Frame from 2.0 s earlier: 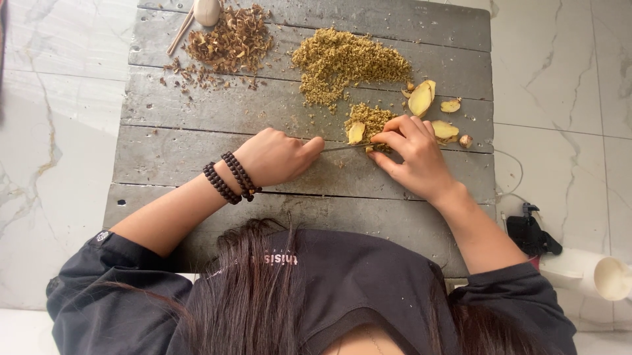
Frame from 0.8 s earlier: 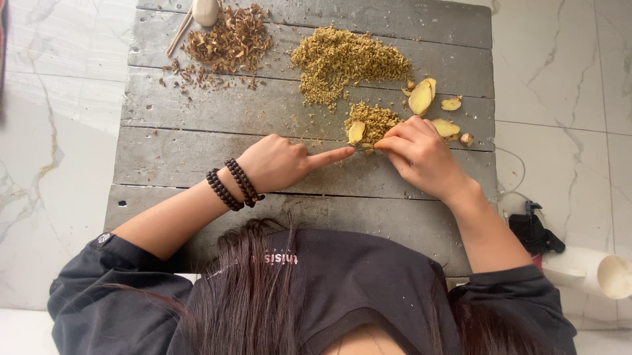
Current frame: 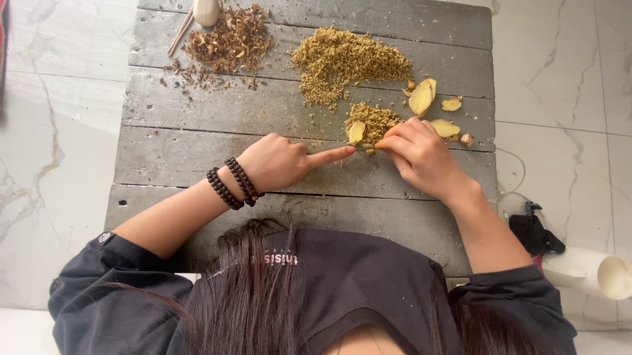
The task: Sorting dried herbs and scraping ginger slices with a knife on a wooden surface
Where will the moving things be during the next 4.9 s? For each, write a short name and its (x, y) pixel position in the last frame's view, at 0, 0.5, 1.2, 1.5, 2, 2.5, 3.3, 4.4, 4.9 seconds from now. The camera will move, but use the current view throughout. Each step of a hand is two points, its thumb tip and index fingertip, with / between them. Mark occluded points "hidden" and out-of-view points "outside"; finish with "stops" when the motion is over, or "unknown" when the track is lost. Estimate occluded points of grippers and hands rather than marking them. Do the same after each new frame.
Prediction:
small knife with orange handle: (341, 151) (341, 151) (341, 152) (343, 153) (341, 153) (341, 149) (342, 133) (341, 126) (342, 127)
yellow ginger slice: (357, 132) (357, 132) (357, 132) (357, 132) (357, 132) (357, 132) (357, 132) (353, 141) (357, 151)
left hand: (310, 155)/(349, 144) (311, 156)/(349, 146) (312, 155)/(351, 145) (312, 157)/(352, 146) (309, 157)/(352, 146) (312, 157)/(352, 142) (312, 150)/(346, 123) (313, 146)/(342, 116) (314, 145)/(342, 117)
right hand: (384, 146)/(380, 148) (384, 146)/(380, 147) (385, 149)/(381, 153) (385, 151)/(382, 156) (377, 154)/(377, 148) (378, 150)/(375, 139) (388, 136)/(379, 121) (360, 164)/(359, 151) (358, 163)/(360, 151)

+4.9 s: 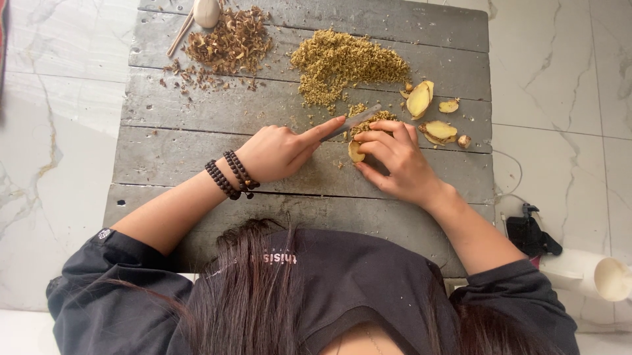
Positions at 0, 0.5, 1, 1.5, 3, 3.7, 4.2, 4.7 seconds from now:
small knife with orange handle: (341, 127) (340, 128) (341, 127) (341, 127) (378, 153) stops
yellow ginger slice: (355, 151) (346, 153) (347, 151) (384, 146) (389, 139) stops
left hand: (313, 145)/(341, 117) (313, 145)/(341, 117) (314, 145)/(342, 117) (313, 144)/(342, 117) (366, 161)/(386, 127) (365, 162)/(386, 122) stops
right hand: (356, 164)/(358, 152) (359, 162)/(354, 151) (360, 157)/(351, 150) (393, 133)/(374, 131) (401, 150)/(391, 127) (390, 153)/(387, 133) stops

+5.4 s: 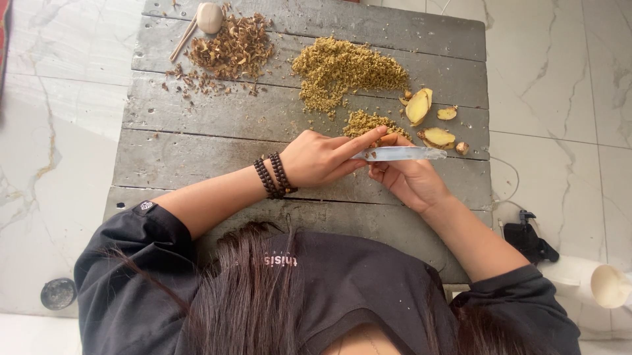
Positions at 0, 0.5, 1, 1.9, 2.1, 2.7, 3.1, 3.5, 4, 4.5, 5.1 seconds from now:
small knife with orange handle: (373, 154) (375, 150) (375, 155) (374, 147) (373, 149) (374, 153) (374, 151) (259, 72) (208, 39) (348, 101) (361, 162)
left hand: (361, 161)/(383, 128) (358, 159)/(381, 130) (359, 164)/(380, 140) (357, 156)/(377, 130) (358, 157)/(379, 131) (358, 160)/(381, 134) (357, 160)/(378, 135) (243, 29)/(251, 14) (210, 17)/(235, 35) (332, 111)/(345, 79) (352, 167)/(376, 133)
right hand: (383, 153)/(381, 142) (383, 155)/(383, 141) (385, 154)/(385, 137) (387, 150)/(373, 140) (389, 152)/(383, 134) (383, 151)/(381, 128) (384, 152)/(378, 127) (386, 146)/(382, 129) (385, 147)/(376, 132) (389, 144)/(385, 119) (385, 146)/(382, 125)

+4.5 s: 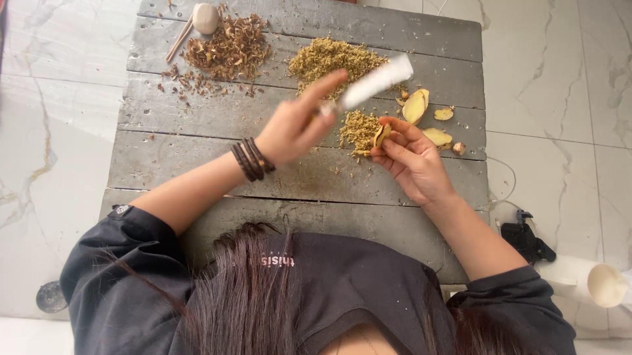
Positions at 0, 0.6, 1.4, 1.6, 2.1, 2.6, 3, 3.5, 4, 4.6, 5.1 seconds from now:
small knife with orange handle: (346, 101) (359, 162) (360, 160) (361, 160) (365, 155) (368, 151) (366, 152) (364, 157) (367, 152) (365, 153) (363, 157)
left hand: (330, 112)/(343, 79) (350, 167)/(374, 133) (350, 166)/(373, 131) (350, 165)/(373, 132) (353, 159)/(378, 130) (352, 159)/(379, 134) (352, 157)/(377, 128) (350, 162)/(376, 130) stops

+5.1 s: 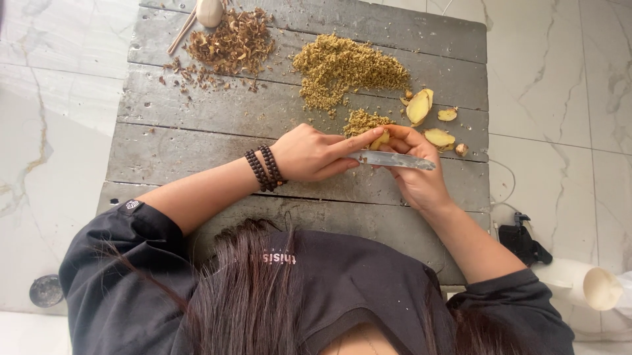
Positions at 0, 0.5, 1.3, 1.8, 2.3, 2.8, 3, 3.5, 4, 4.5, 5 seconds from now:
small knife with orange handle: (366, 157) (367, 155) (369, 153) (369, 151) (369, 156) (371, 152) (365, 120) (237, 38) (250, 33) (297, 43) (279, 46)
left hand: (354, 162)/(381, 131) (354, 158)/(381, 129) (353, 158)/(382, 132) (354, 158)/(381, 131) (356, 160)/(384, 132) (356, 158)/(383, 134) (345, 132)/(364, 109) (253, 30)/(270, 43) (263, 36)/(258, 3) (296, 55)/(298, 22) (297, 54)/(300, 44)

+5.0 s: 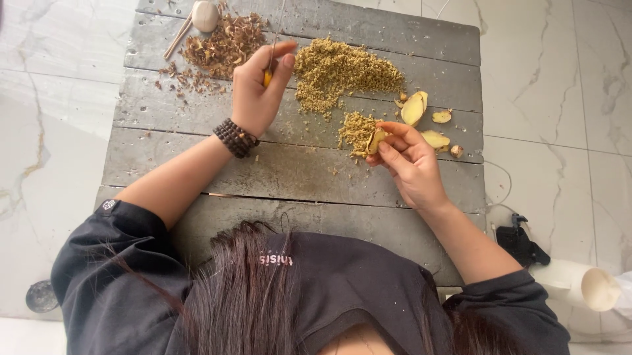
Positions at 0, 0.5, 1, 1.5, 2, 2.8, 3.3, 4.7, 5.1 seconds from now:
small knife with orange handle: (274, 49) (353, 140) (358, 159) (364, 153) (363, 160) (366, 155) (364, 160) (365, 157) (367, 153)
left hand: (291, 58)/(295, 47) (346, 147)/(361, 104) (353, 167)/(376, 131) (353, 162)/(379, 131) (352, 168)/(376, 133) (353, 164)/(378, 133) stops

